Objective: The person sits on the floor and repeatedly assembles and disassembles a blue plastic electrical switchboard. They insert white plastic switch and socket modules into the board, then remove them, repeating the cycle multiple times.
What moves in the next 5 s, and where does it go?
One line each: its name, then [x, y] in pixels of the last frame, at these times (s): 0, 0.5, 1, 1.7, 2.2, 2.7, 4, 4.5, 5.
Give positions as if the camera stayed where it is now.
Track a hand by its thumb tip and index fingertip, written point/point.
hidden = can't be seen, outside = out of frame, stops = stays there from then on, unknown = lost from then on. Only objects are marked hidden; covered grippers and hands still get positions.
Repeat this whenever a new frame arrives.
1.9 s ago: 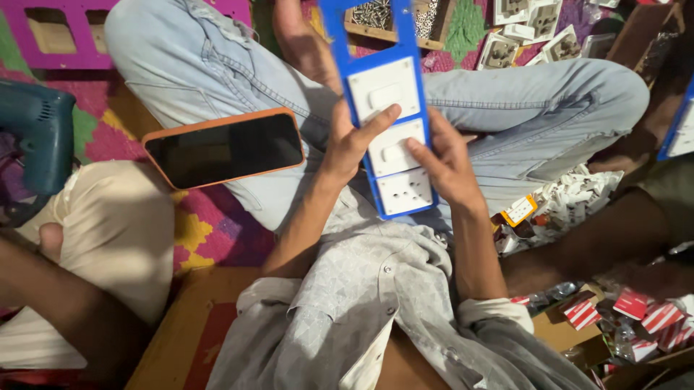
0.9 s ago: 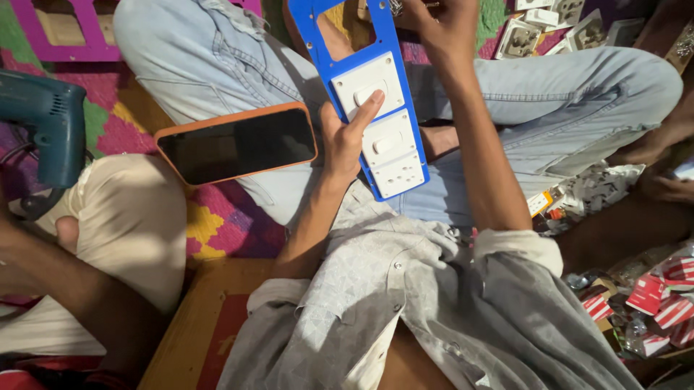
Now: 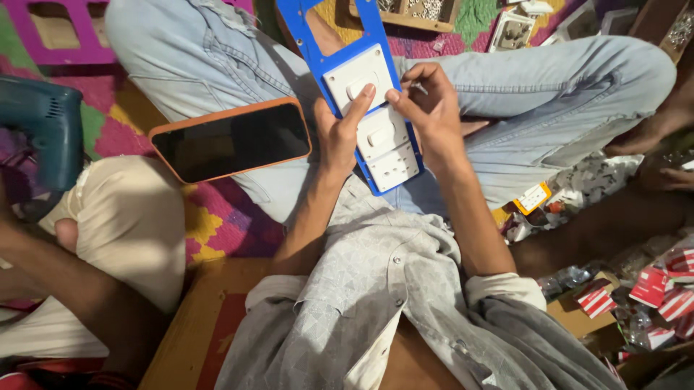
blue plastic switchboard: [357, 81] [414, 79] [498, 184] [378, 40] [382, 45] [381, 46] [387, 44] [386, 47] [381, 45]
left hand: [369, 93]/[373, 85] [424, 126]/[365, 66] [430, 204]/[480, 157] [354, 65]/[397, 46] [359, 74]/[400, 50] [358, 78]/[399, 53] [366, 78]/[397, 66] [361, 79]/[395, 67] [352, 78]/[391, 65]
right hand: [392, 99]/[406, 80] [460, 138]/[452, 131] [558, 175]/[542, 172] outside [438, 2]/outside outside [416, 61]/[421, 47] [409, 62]/[411, 48] [407, 80]/[415, 58]

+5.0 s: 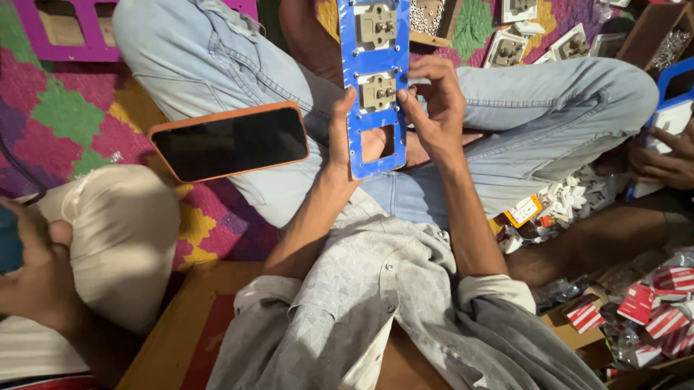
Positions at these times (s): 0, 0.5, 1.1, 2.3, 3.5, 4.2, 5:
blue plastic switchboard: [376, 60] [376, 62] [376, 62] [421, 67] [386, 141] [377, 122] [371, 135]
left hand: [347, 89]/[385, 79] [346, 90]/[386, 79] [345, 92]/[387, 80] [397, 112]/[376, 59] [432, 157]/[446, 112] [56, 241]/outside [409, 134]/[416, 115]
right hand: [400, 94]/[408, 73] [402, 96]/[407, 68] [400, 95]/[407, 74] [455, 135]/[448, 88] [558, 39]/[498, 56] unknown

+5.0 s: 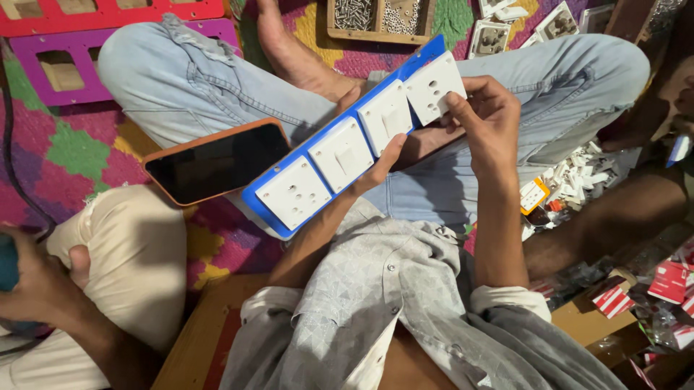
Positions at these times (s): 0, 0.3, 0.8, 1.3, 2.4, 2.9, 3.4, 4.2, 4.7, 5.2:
blue plastic switchboard: [354, 139] [347, 139] [351, 136] [392, 179] [357, 172] [360, 162] [366, 164] [361, 175] stops
white socket module: [436, 89] [427, 92] [435, 104] [462, 150] [423, 147] [430, 141] [435, 145] [428, 147] stops
left hand: [392, 133]/[394, 114] [395, 135]/[391, 98] [391, 136]/[406, 109] [394, 196]/[424, 205] [391, 178]/[395, 123] [395, 180]/[396, 126] [399, 185]/[400, 132] stops
right hand: [449, 95]/[452, 90] [439, 100]/[463, 87] [422, 135]/[433, 92] [459, 149]/[466, 115] unknown

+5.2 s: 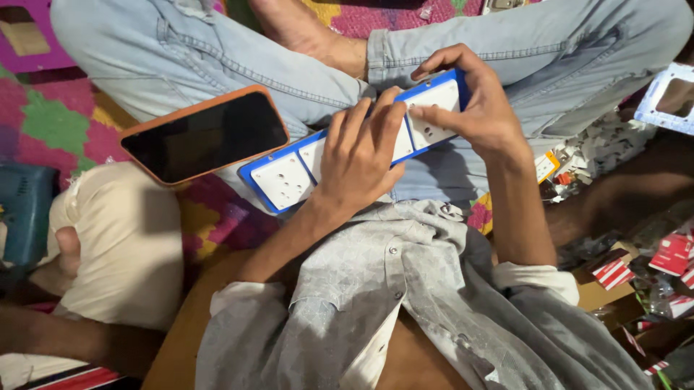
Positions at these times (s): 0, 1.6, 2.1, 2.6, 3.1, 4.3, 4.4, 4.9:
blue plastic switchboard: [356, 143] [351, 93] [364, 91] [363, 89] [361, 90] [358, 91] [361, 88] [410, 68]
white socket module: [434, 114] [351, 10] [368, 11] [369, 11] [365, 12] [359, 12] [363, 9] outside
left hand: [398, 162]/[400, 103] [307, 72]/[388, 49] [325, 71]/[384, 65] [323, 73]/[382, 66] [319, 74]/[382, 63] [317, 75]/[377, 62] [327, 73]/[373, 51] [391, 40]/outside

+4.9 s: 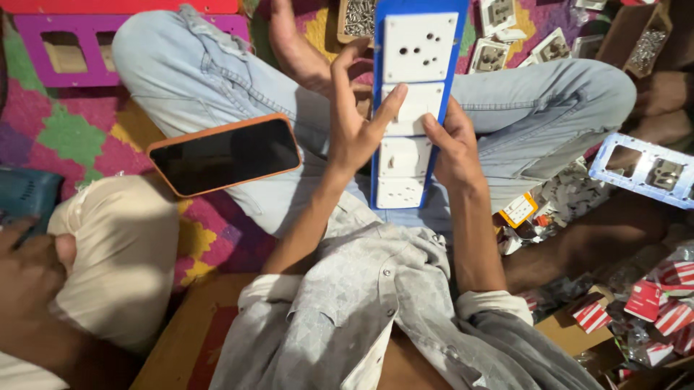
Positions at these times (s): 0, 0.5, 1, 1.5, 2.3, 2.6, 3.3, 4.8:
blue plastic switchboard: [412, 114] [378, 120] [372, 116] [371, 114] [373, 118] [374, 121] [371, 119] [372, 130]
white socket module: [420, 48] [366, 72] [365, 74] [362, 73] [368, 77] [371, 83] [363, 74] [370, 54]
left hand: [399, 91]/[374, 53] [374, 85]/[377, 68] [377, 88]/[357, 33] [371, 82]/[355, 31] [375, 95]/[353, 36] [376, 99]/[353, 37] [372, 89]/[357, 53] [370, 94]/[351, 36]
right hand: [425, 116]/[418, 88] [419, 12]/[421, 47] [365, 28]/[373, 20] outside [394, 59]/[418, 53] [390, 60]/[410, 53] [389, 29]/[396, 38] [412, 95]/[402, 74]

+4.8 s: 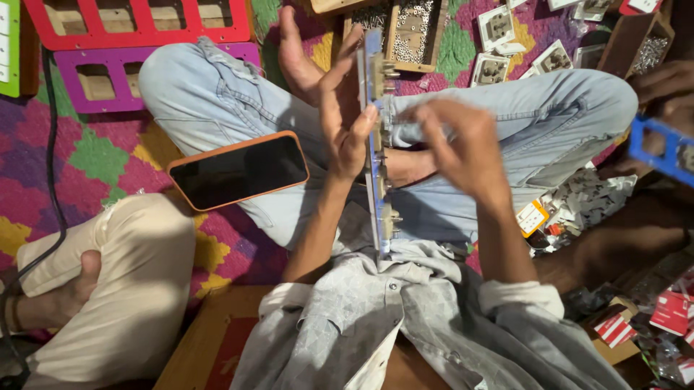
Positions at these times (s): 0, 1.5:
blue plastic switchboard: [377, 146] [351, 38]
left hand: [375, 113]/[355, 60] [331, 98]/[389, 88]
right hand: [414, 113]/[404, 94] [402, 114]/[411, 113]

